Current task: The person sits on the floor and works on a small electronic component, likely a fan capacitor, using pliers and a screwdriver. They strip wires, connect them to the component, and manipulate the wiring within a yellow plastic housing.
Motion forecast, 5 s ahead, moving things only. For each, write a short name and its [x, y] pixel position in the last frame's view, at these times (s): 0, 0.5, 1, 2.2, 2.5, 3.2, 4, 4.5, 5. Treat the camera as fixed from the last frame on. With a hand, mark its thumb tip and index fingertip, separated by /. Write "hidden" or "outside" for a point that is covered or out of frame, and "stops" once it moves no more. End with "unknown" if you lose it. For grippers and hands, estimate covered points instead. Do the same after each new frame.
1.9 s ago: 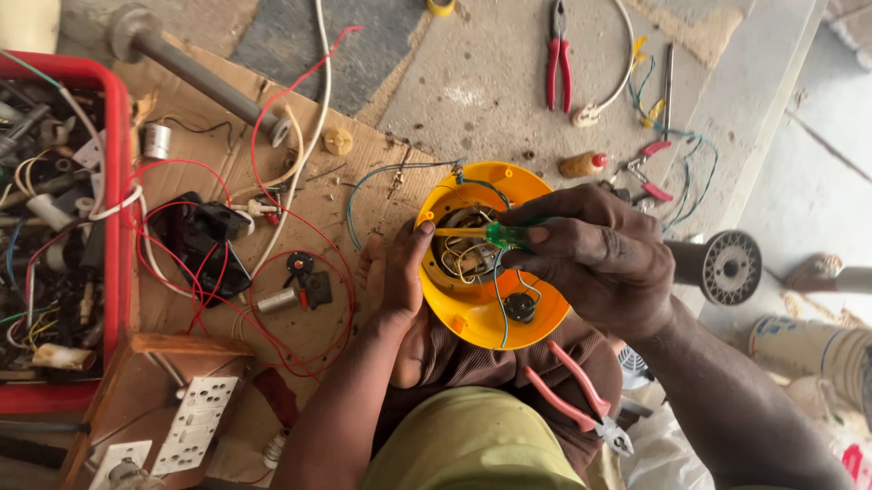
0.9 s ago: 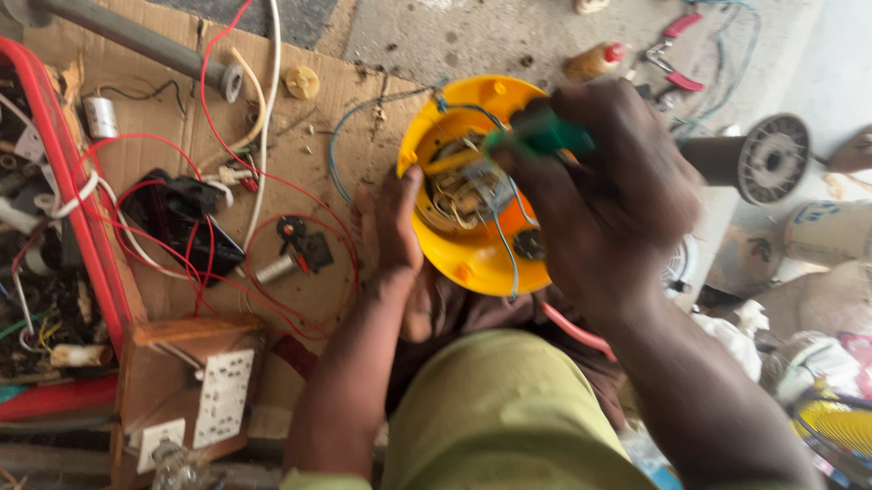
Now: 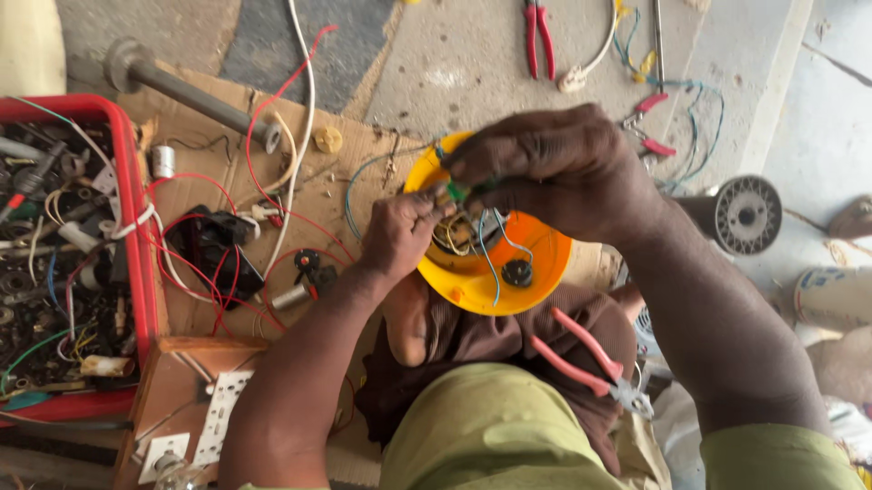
yellow plastic motor housing: [486, 229] [479, 213] [473, 200] [493, 230] [493, 230] [493, 230] [486, 210] [497, 200] [534, 160]
long green-handled screwdriver: [455, 193] [448, 166] [458, 152] [798, 213] [689, 315] [588, 289] [581, 271] stops
black rotary switch: [516, 272] [506, 254] [504, 242] [517, 278] [517, 278] [517, 278] [513, 261] [519, 255] [556, 208]
left hand: [450, 206]/[445, 201] [440, 202]/[444, 172] [443, 193]/[442, 168] [394, 206]/[387, 186] [423, 173]/[425, 161] [373, 202]/[386, 187] [509, 290]/[522, 277] [411, 280]/[404, 269] [475, 208]/[440, 159]
right hand: [476, 204]/[461, 173] [479, 187]/[473, 149] [479, 165]/[483, 125] [721, 274]/[737, 263] [716, 327]/[724, 328] [626, 320]/[623, 318] [526, 297]/[518, 256] [541, 266]/[528, 241] [561, 243]/[549, 230]

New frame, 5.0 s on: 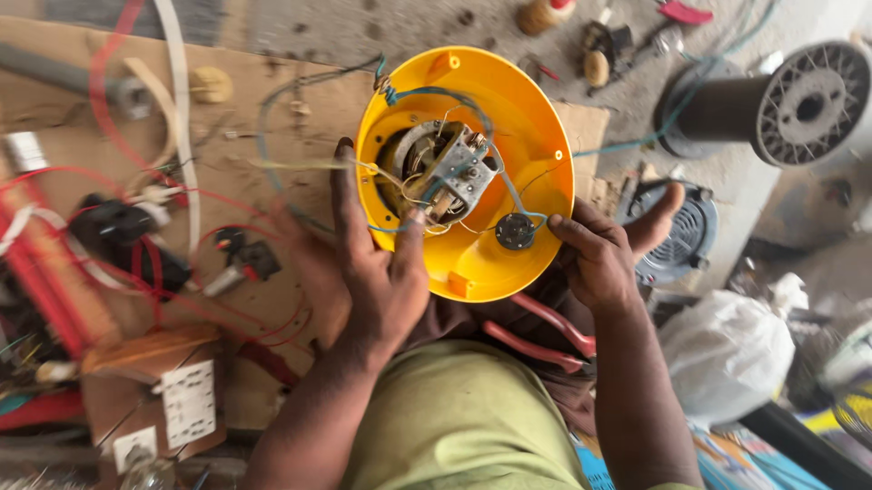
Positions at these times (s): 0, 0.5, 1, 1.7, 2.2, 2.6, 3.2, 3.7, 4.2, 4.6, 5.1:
yellow plastic motor housing: [463, 174] [491, 104] [482, 105] [412, 222] [415, 236] [391, 234] [345, 147] [325, 181] [346, 196] [308, 205] [296, 192]
large pliers with faded pink-red handles: [556, 340] [556, 340] [556, 340] [556, 340] [556, 340] [556, 340] [556, 340] [556, 340] [592, 365] [660, 349] [589, 289]
round black knob: hidden hidden hidden hidden hidden [439, 207] [494, 200] [476, 214] stops
black rotary switch: [514, 231] [536, 165] [529, 170] [476, 284] hidden hidden hidden hidden hidden hidden hidden
left hand: [413, 217]/[347, 157] [473, 196]/[434, 141] [449, 196]/[404, 137] [323, 243]/[207, 193] [479, 286]/[463, 241] [441, 235]/[429, 192] [331, 130]/[320, 87] [406, 159]/[384, 154] [431, 166]/[386, 155] [415, 135]/[376, 166] [397, 120]/[362, 166]
right hand: [554, 219]/[540, 198] [559, 205]/[551, 184] [560, 208]/[550, 185] [496, 292]/[476, 245] [467, 253]/[454, 220] [436, 216]/[434, 200] [475, 216]/[502, 194] [683, 357]/[681, 338] [673, 390]/[662, 367] [673, 319]/[663, 296] [569, 362]/[561, 332]

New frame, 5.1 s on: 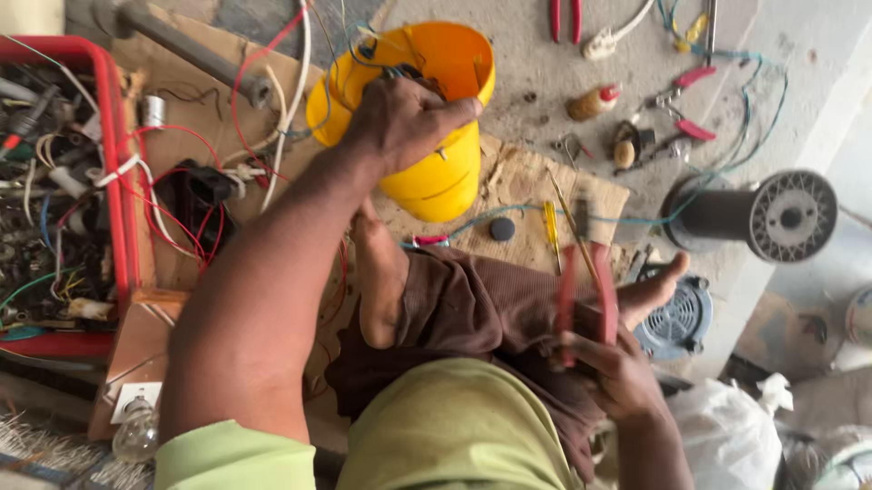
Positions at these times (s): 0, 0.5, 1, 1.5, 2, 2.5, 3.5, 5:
yellow plastic motor housing: [409, 116] [412, 119] [409, 119] [407, 117] [411, 120] [413, 134] [423, 149] [417, 127]
large pliers with faded pink-red handles: [589, 283] [469, 257] [465, 255] [465, 256] [552, 326] [555, 387] [555, 387] [465, 265]
left hand: [471, 108]/[433, 144] [473, 122]/[451, 134] [472, 129]/[448, 139] [474, 126]/[446, 147] [491, 120]/[460, 148] [502, 147]/[472, 158] [473, 147]/[443, 163] [484, 140]/[444, 155]
right hand: [564, 350]/[560, 326] [490, 335]/[472, 278] [506, 332]/[469, 273] [481, 345]/[465, 330] [585, 391]/[571, 378] [605, 236]/[580, 218] [587, 354]/[602, 352] [504, 349]/[489, 311]

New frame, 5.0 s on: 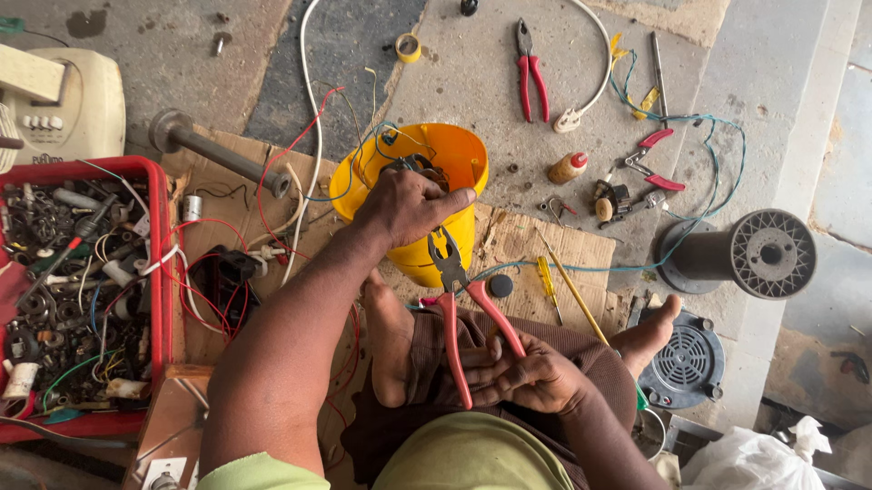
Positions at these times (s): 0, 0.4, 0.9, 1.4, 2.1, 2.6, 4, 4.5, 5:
large pliers with faded pink-red handles: [467, 308] [469, 312] [486, 307] [467, 316] [476, 310] [489, 282] [480, 305] [484, 305] [471, 309]
right hand: [510, 384]/[492, 348] [518, 374]/[484, 335] [510, 375]/[493, 345] [511, 392]/[484, 355] [521, 361]/[481, 340] [508, 359]/[496, 318] [534, 355]/[493, 324] [515, 376]/[496, 350] [522, 373]/[492, 340]

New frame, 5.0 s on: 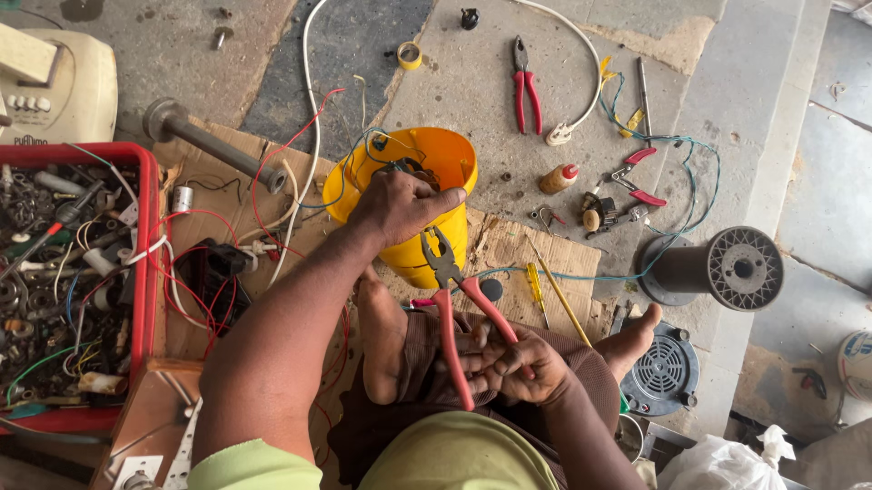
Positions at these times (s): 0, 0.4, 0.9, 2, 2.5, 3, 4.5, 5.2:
large pliers with faded pink-red handles: [461, 308] [467, 309] [520, 366] [465, 308] [467, 306] [469, 306] [571, 430] [571, 430]
left hand: [459, 196]/[433, 214] [460, 195]/[431, 212] [461, 195]/[428, 212] [464, 199]/[433, 220] [464, 194]/[431, 213] [463, 196]/[431, 217] [485, 222]/[453, 229] [479, 224]/[454, 232]
right hand: [508, 370]/[479, 338] [498, 368]/[466, 335] [539, 427]/[529, 410] [482, 380]/[466, 354] [486, 364]/[471, 343] [497, 359]/[480, 336] [472, 246]/[448, 258] [460, 249]/[449, 255]

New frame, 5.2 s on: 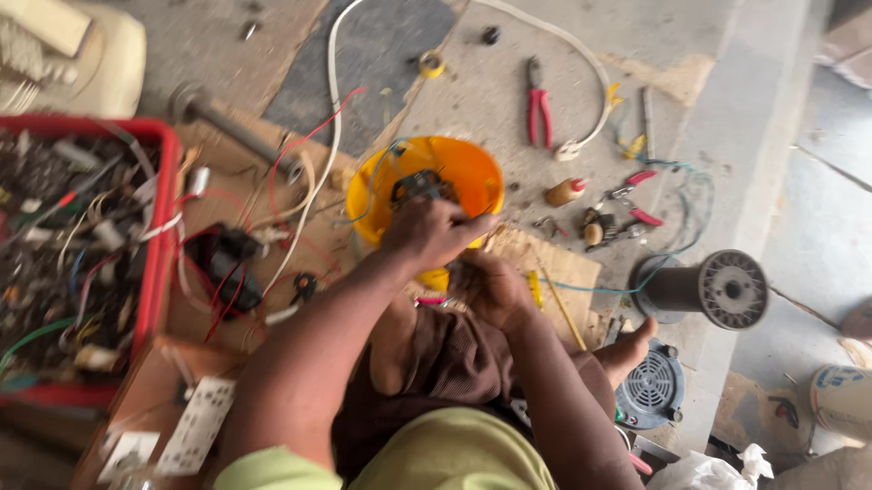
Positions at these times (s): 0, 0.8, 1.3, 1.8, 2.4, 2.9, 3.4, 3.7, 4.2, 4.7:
yellow plastic motor housing: [426, 204] [434, 201] [437, 210] [449, 257] [440, 251] [442, 248] [446, 253] stops
black rotary switch: hidden hidden hidden hidden [464, 303] [464, 301] [469, 307] [468, 309] [481, 280] [459, 298]
left hand: [492, 222]/[464, 230] [508, 226]/[476, 236] [514, 245]/[481, 248] [514, 331]/[498, 303] [471, 310]/[472, 295] [472, 316]/[477, 293] [481, 317]/[489, 293] [479, 319]/[487, 299] [496, 284]/[497, 264] [470, 308]/[468, 285]
right hand: [466, 248]/[455, 254] [469, 255]/[458, 259] [496, 281]/[503, 277] [543, 292]/[540, 283] [557, 306]/[558, 304] [506, 291]/[511, 276] [508, 296]/[512, 282] [507, 298]/[511, 285] [505, 301]/[509, 289] [538, 301]/[538, 290]

